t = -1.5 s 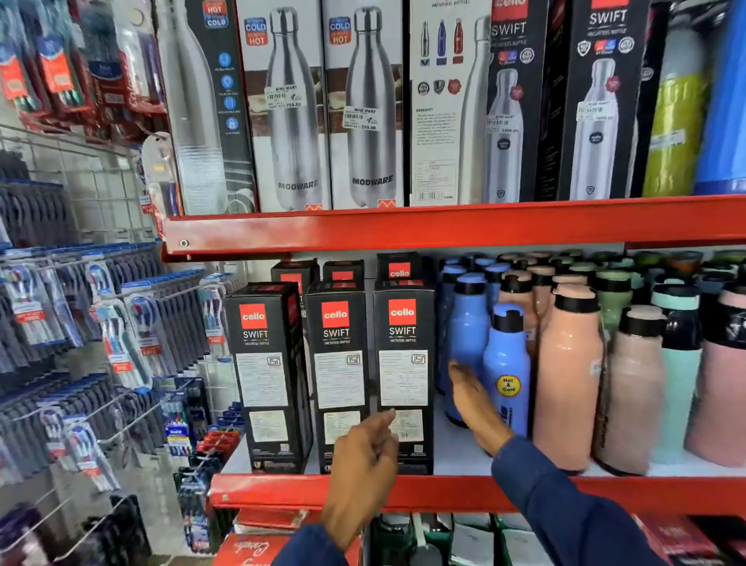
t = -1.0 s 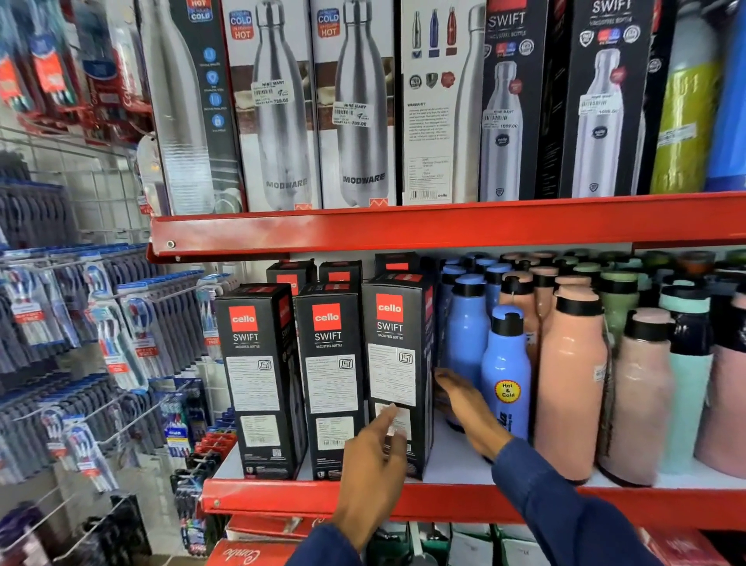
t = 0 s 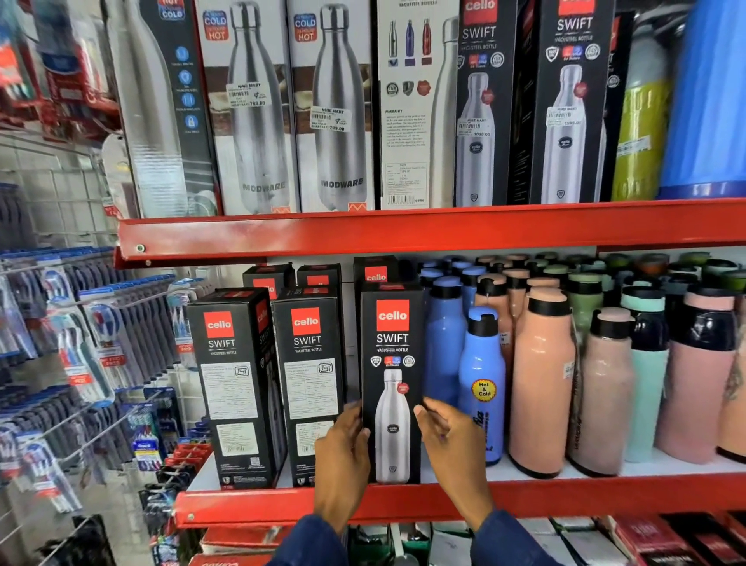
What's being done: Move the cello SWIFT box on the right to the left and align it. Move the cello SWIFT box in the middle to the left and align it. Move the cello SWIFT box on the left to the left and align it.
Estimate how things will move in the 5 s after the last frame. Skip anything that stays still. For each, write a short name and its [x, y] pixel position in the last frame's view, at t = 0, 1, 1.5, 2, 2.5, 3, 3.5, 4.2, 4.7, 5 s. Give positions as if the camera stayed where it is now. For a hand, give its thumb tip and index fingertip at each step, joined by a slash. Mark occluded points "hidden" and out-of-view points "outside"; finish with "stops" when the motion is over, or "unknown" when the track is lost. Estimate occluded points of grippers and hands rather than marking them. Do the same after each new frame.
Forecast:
black cello SWIFT box: [312, 383] [312, 383] [311, 381] [298, 377] [289, 382] [314, 372] [308, 380] stops
left hand: [366, 429]/[360, 402] [305, 429]/[300, 404] [291, 415]/[281, 378] [306, 430]/[261, 372] [286, 437]/[241, 368] [282, 425]/[270, 374] [285, 412]/[276, 363] [287, 428]/[286, 389] [203, 422]/[199, 394] [220, 420]/[200, 382]
right hand: [417, 411]/[422, 400] [398, 424]/[385, 401] [317, 413]/[334, 375] [326, 409]/[322, 379] [349, 414]/[343, 381] [321, 431]/[338, 388] [317, 416]/[333, 380] [325, 425]/[340, 395] [253, 428]/[264, 386] [228, 418]/[254, 376]

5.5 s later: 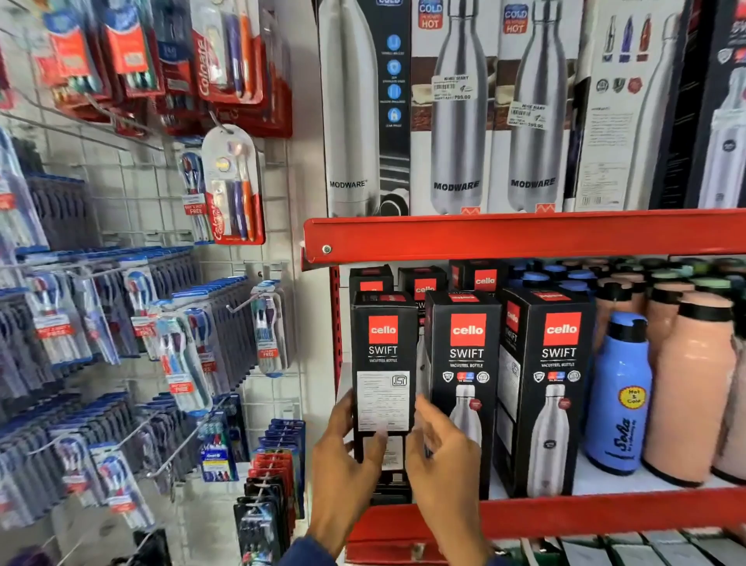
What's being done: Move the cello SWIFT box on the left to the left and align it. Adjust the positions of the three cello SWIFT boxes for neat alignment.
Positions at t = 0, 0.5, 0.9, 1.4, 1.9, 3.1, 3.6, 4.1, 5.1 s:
black cello SWIFT box: [384, 397] [352, 384] [368, 387] [378, 398] stops
left hand: [387, 432]/[365, 385] [372, 446]/[327, 381] [346, 437]/[345, 383] [362, 429]/[354, 386] [376, 475]/[357, 432] [362, 488]/[341, 451] [438, 498]/[435, 467] [465, 487]/[437, 449] [437, 482]/[424, 461]
right hand: [414, 431]/[418, 392] [410, 408]/[402, 381] [397, 429]/[403, 391] [405, 437]/[412, 408] [405, 469]/[413, 441] [417, 495]/[419, 466] [494, 501]/[495, 475] [493, 495]/[502, 455] [492, 499]/[493, 457]

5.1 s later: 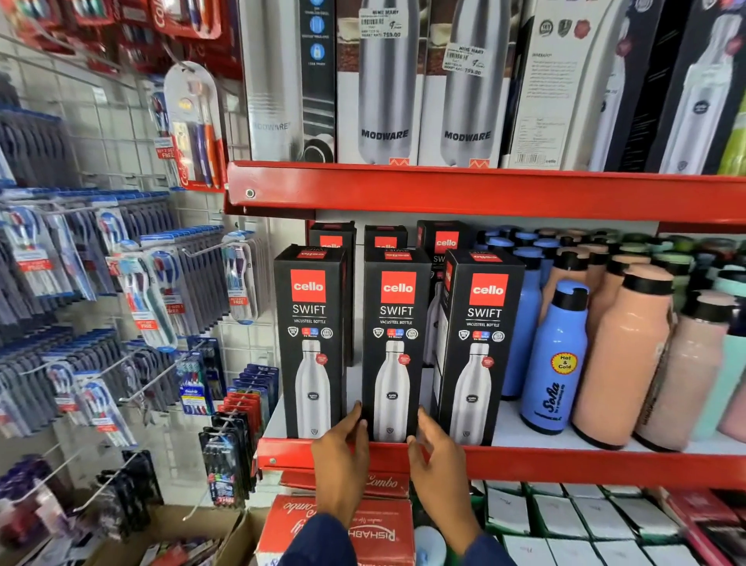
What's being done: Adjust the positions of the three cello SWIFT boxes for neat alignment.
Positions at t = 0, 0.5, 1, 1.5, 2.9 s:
left hand: [364, 424]/[357, 405] [361, 425]/[356, 408] [361, 432]/[362, 414] [454, 438]/[437, 407] [452, 436]/[437, 410]
right hand: [409, 442]/[420, 406] [416, 452]/[421, 408] [432, 460]/[430, 424] [508, 452]/[509, 415] [506, 461]/[492, 418]

